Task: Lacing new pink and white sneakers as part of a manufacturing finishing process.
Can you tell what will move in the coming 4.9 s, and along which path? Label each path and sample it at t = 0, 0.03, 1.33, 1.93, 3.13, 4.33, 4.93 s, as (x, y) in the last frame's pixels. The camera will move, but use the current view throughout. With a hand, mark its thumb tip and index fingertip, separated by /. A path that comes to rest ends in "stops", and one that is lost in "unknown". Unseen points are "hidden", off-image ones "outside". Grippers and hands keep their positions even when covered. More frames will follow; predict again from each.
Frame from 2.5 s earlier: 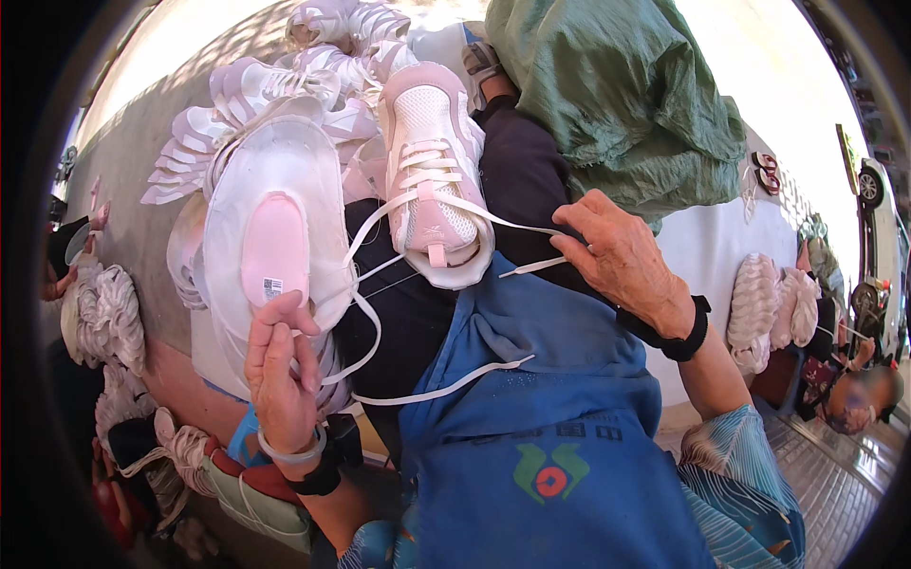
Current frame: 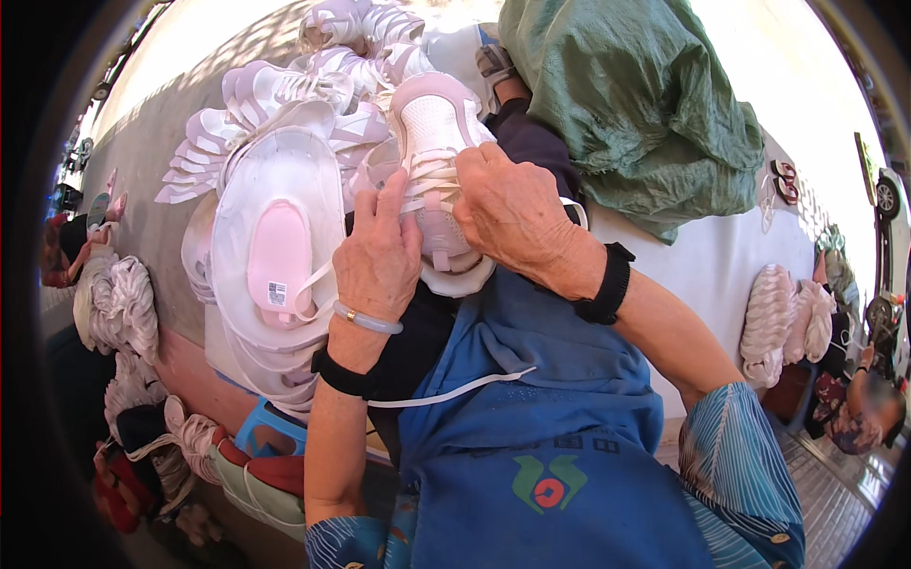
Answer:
left hand: (405, 218)/(405, 173) (405, 218)/(406, 173) (335, 250)/(332, 229) (394, 242)/(392, 241) (392, 211)/(394, 209) (391, 222)/(386, 202) (396, 233)/(405, 199)
right hand: (460, 203)/(470, 181) (467, 206)/(476, 181) (541, 290)/(539, 259) (541, 192)/(548, 178) (521, 249)/(523, 241) (483, 203)/(487, 197) (452, 213)/(456, 205)

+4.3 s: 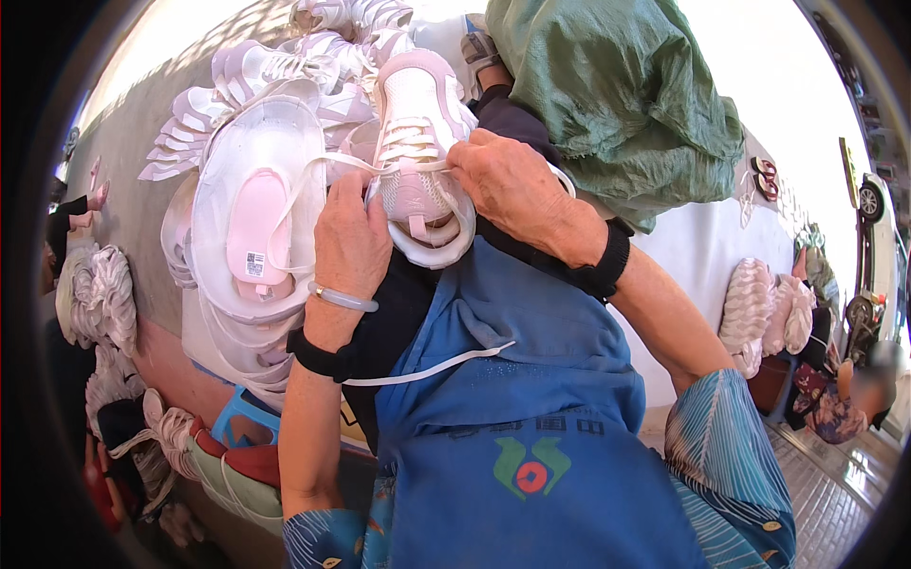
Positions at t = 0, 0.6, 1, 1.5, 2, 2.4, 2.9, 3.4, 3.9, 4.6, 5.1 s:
white shoelace: (410, 162) (400, 151) (408, 152) (404, 150) (407, 157) (413, 152) (412, 142) (415, 159) (415, 157) (410, 176) (415, 173)
left hand: (372, 194)/(368, 175) (377, 207)/(387, 173) (382, 194)/(394, 170) (380, 185)/(386, 174) (375, 188)/(369, 174) (375, 179)/(385, 165) (398, 175)/(399, 170) (398, 217)/(388, 217) (416, 231)/(408, 227) (422, 315)/(409, 309) (416, 245)/(441, 249)
right hand: (464, 176)/(468, 171) (433, 187)/(437, 179) (450, 157)/(455, 157) (437, 179)/(445, 179) (443, 194)/(464, 179) (459, 185)/(463, 157) (444, 184)/(451, 171) (453, 205)/(454, 188) (466, 184)/(465, 178) (441, 302)/(443, 297) (455, 255)/(458, 252)

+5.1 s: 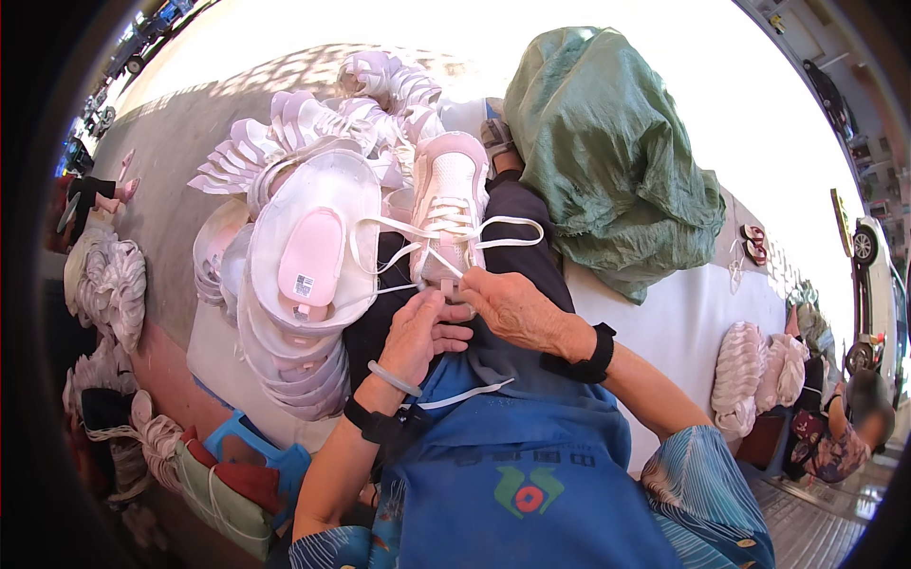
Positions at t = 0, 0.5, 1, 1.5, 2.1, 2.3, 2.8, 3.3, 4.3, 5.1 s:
white shoelace: (443, 233) (445, 222) (453, 218) (460, 235) (456, 231) (449, 226) (445, 232) (446, 232) (441, 227) (439, 228)
left hand: (438, 292)/(456, 299) (438, 265)/(452, 275) (422, 246)/(464, 243) (415, 246)/(461, 251) (433, 282)/(452, 293) (429, 282)/(446, 291) (421, 287)/(438, 298) (423, 302)/(439, 316) (398, 228)/(391, 216) (404, 214)/(401, 224)
right hand: (469, 302)/(472, 300) (476, 280)/(479, 274) (448, 318)/(454, 322) (493, 469)/(497, 457) (459, 437)/(442, 417) (551, 505)/(519, 500) (668, 530)/(671, 538) (504, 334)/(497, 314) (492, 227)/(501, 215) (478, 232)/(486, 237)

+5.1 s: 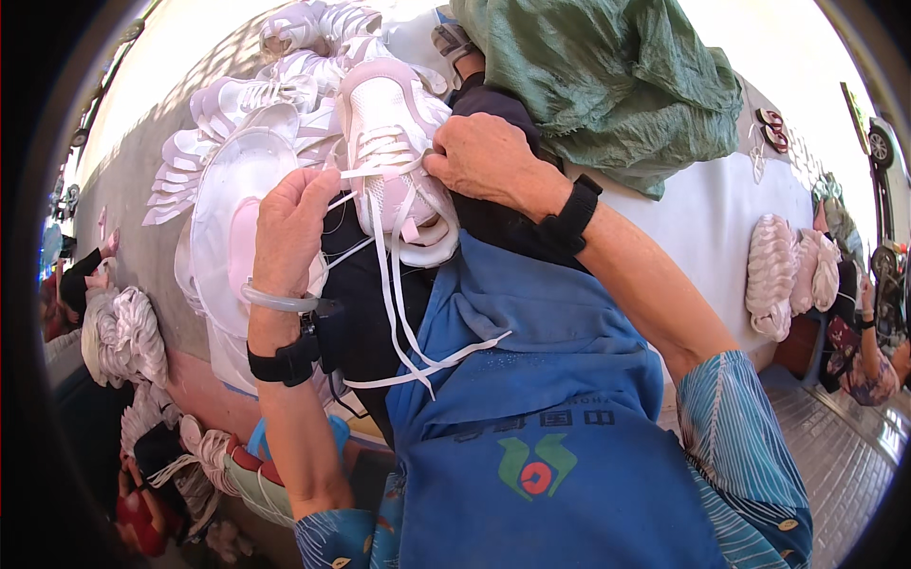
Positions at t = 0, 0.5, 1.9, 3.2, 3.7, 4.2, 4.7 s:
pink and white sneaker: (393, 161) (393, 162) (393, 155) (396, 153) (385, 157) (384, 157) (367, 163)
left hand: (331, 171)/(335, 181) (326, 187)/(328, 181) (389, 250)/(387, 239) (418, 264)/(423, 245) (430, 283)/(429, 261) (452, 293)/(449, 271) (333, 245)/(332, 256)
right hand: (436, 159)/(451, 161) (425, 137)/(414, 145) (406, 321)/(405, 305) (433, 205)/(429, 203) (420, 225)/(443, 219) (424, 234)/(443, 243) (467, 173)/(486, 208)

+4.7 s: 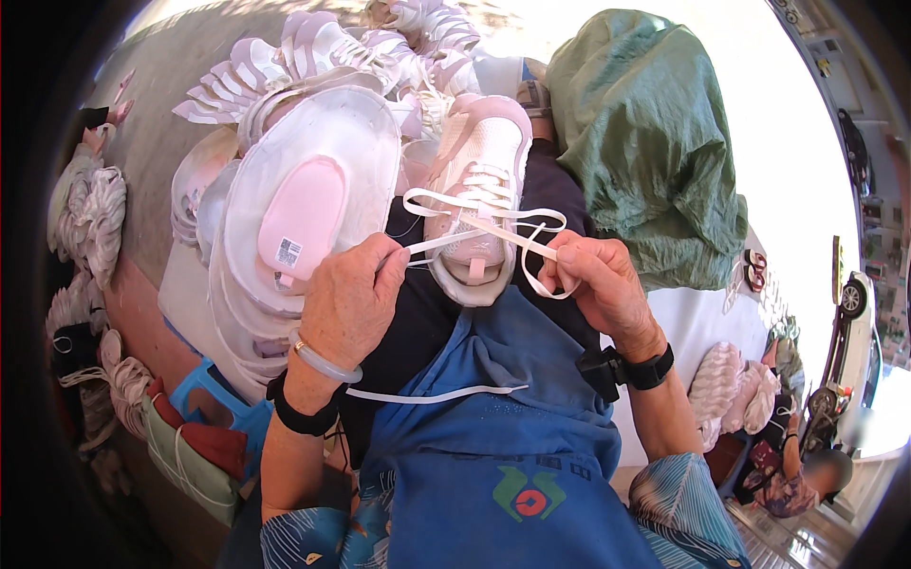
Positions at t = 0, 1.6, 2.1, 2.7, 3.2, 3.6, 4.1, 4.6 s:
pink and white sneaker: (480, 196) (498, 202) (506, 205) (499, 203) (495, 199) (502, 207) (497, 203) (486, 199)
white shoelace: (475, 212) (499, 212) (503, 214) (496, 214) (492, 211) (495, 217) (490, 213) (479, 210)
left hand: (404, 252)/(391, 259) (489, 366)/(484, 391) (441, 271)/(462, 319) (401, 232)/(435, 285) (374, 230)/(401, 276) (287, 179)/(302, 213) (389, 198)/(394, 174) (417, 264)/(423, 253)
right hand: (566, 251)/(566, 285) (534, 294)/(511, 298) (485, 330)/(468, 304) (493, 282)/(496, 225) (462, 314)/(446, 290) (539, 345)/(524, 333) (509, 335)/(489, 321) (530, 353)/(534, 348)

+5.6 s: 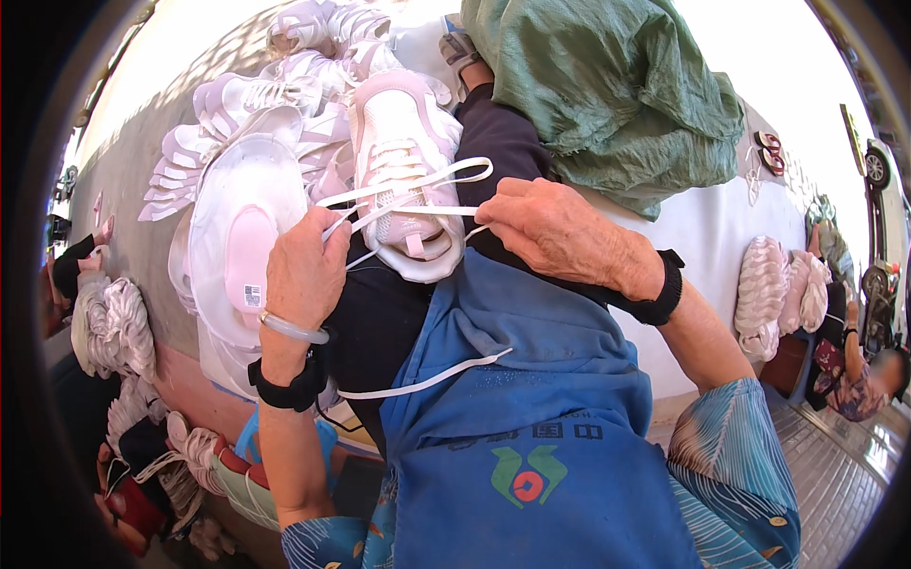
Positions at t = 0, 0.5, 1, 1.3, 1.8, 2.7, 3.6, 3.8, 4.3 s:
left hand: (342, 224)/(334, 224) (331, 203)/(326, 218) (388, 273)/(373, 260) (353, 231)/(343, 234) (348, 220)/(345, 220) (356, 213)/(355, 219) (362, 216)/(363, 221) (365, 215)/(360, 215) (378, 238)/(361, 219)
right hand: (497, 232)/(498, 225) (506, 215)/(509, 217) (449, 284)/(452, 277) (459, 216)/(464, 203) (456, 201)/(456, 199) (452, 169)/(459, 167) (466, 215)/(462, 205) (465, 197)/(465, 188) (458, 205)/(466, 200)

